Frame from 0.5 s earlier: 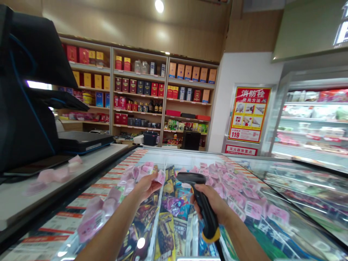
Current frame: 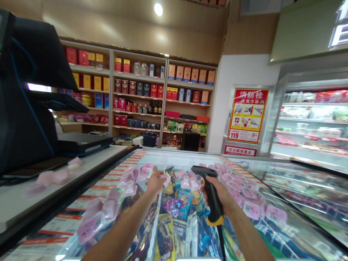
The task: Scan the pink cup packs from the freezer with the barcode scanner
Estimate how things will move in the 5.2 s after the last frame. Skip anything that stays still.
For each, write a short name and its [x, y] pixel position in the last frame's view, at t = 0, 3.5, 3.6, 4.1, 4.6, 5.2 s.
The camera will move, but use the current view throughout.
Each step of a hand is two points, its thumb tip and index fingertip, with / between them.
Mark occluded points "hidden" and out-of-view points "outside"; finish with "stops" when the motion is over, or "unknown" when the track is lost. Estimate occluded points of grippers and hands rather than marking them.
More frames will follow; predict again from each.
black and yellow barcode scanner: [211, 194] [190, 200] [191, 201] [203, 194] [201, 196] [184, 210]
pink cup pack: hidden [165, 176] [165, 176] [172, 182] [175, 182] hidden
left hand: [166, 174]/[165, 173] [161, 174]/[161, 174] [162, 174]/[162, 174] [167, 178]/[167, 178] [165, 180]/[164, 178] [145, 175]/[146, 175]
right hand: [206, 177]/[203, 183] [187, 180]/[183, 189] [188, 181]/[183, 189] [199, 176]/[197, 183] [198, 178]/[196, 186] [181, 189]/[177, 199]

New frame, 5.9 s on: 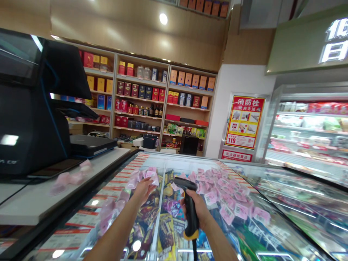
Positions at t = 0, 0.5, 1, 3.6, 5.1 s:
black and yellow barcode scanner: [189, 206] [201, 200] [197, 200] [203, 192] [183, 207]
pink cup pack: [154, 180] [165, 184] [176, 185] hidden hidden
left hand: [153, 176]/[155, 176] [166, 179]/[164, 177] [169, 177]/[167, 173] unknown
right hand: [188, 190]/[184, 198] [200, 184]/[196, 190] [196, 184]/[192, 191] [201, 178]/[200, 184] [179, 190]/[177, 201]

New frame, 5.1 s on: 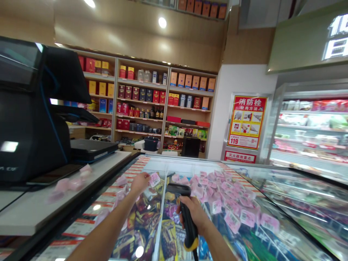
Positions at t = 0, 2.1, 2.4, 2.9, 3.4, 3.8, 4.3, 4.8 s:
black and yellow barcode scanner: [185, 215] [194, 198] [185, 202] [185, 204] [190, 205] [203, 199] [207, 200] [189, 207]
pink cup pack: [121, 180] [121, 180] [122, 180] [133, 173] [157, 172] [161, 184] [173, 186] hidden
left hand: [151, 180]/[149, 179] [160, 196]/[167, 188] [126, 176]/[125, 174] [133, 175]/[132, 174] [157, 175]/[157, 173] [162, 186]/[160, 184] [174, 188]/[172, 186] [137, 196]/[136, 190]
right hand: [181, 196]/[179, 207] [192, 189]/[189, 194] [183, 186]/[180, 194] [182, 187]/[179, 194] [187, 187]/[181, 195] [200, 183]/[198, 190] [204, 185]/[202, 191] [186, 189]/[182, 197]

